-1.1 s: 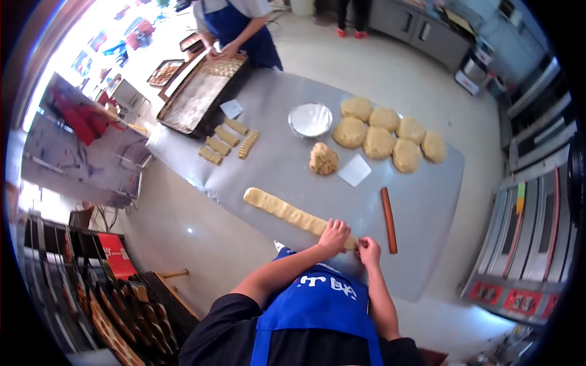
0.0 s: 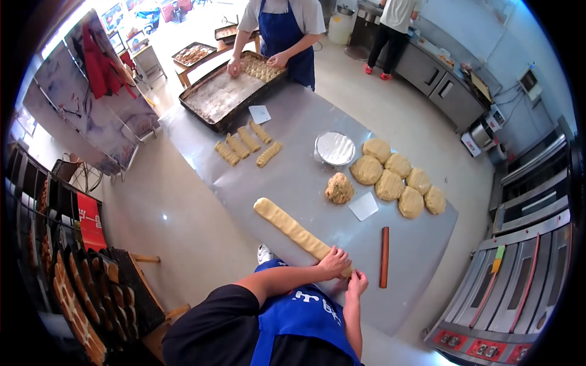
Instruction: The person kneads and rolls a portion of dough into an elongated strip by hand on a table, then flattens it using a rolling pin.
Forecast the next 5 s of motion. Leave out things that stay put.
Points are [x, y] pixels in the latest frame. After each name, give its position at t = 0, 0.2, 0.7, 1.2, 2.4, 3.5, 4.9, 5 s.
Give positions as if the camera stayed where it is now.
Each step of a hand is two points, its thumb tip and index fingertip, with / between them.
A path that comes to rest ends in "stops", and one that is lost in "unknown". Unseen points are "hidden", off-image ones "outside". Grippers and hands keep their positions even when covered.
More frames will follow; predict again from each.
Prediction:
long dough strip: [302, 237] [302, 237] [303, 237] [303, 237] [307, 240] [320, 246] [305, 234] [304, 234]
brown wooden rolling pin: [385, 257] [385, 257] [385, 257] [385, 257] [390, 258] [340, 266] [306, 243] [306, 243]
left hand: [340, 278]/[351, 259] [340, 278]/[350, 259] [341, 277]/[350, 259] [340, 278]/[351, 259] [332, 274]/[344, 243] [337, 260]/[340, 239] [305, 231]/[306, 210] [303, 231]/[304, 210]
right hand: [353, 269]/[354, 269] [353, 269]/[356, 267] [352, 269]/[353, 268] [355, 268]/[354, 268] [383, 268]/[389, 270] [348, 269]/[362, 260] [313, 248]/[329, 237] [312, 251]/[325, 240]

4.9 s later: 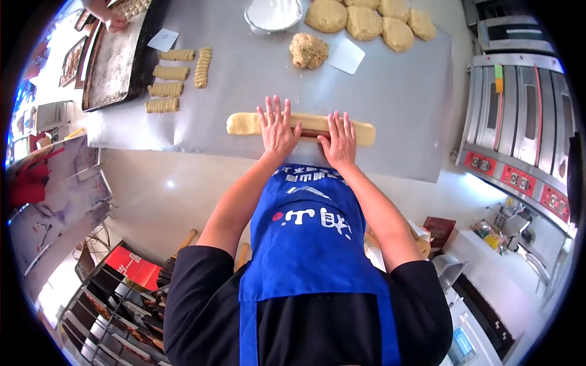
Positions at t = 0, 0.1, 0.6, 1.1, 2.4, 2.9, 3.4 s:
brown wooden rolling pin: [309, 134] [309, 134] [305, 147] [286, 139] [265, 112] [267, 123] [264, 134]
left hand: [299, 122]/[286, 99] [297, 123]/[283, 101] [233, 121]/[219, 120] [233, 121]/[223, 110] [259, 91]/[243, 69] [259, 97]/[239, 74] [259, 123]/[249, 100]
right hand: [319, 135]/[330, 114] [320, 139]/[327, 119] [329, 153]/[328, 143] [313, 146]/[311, 136] [272, 100]/[287, 78] [280, 96]/[303, 79] [271, 119]/[290, 97]

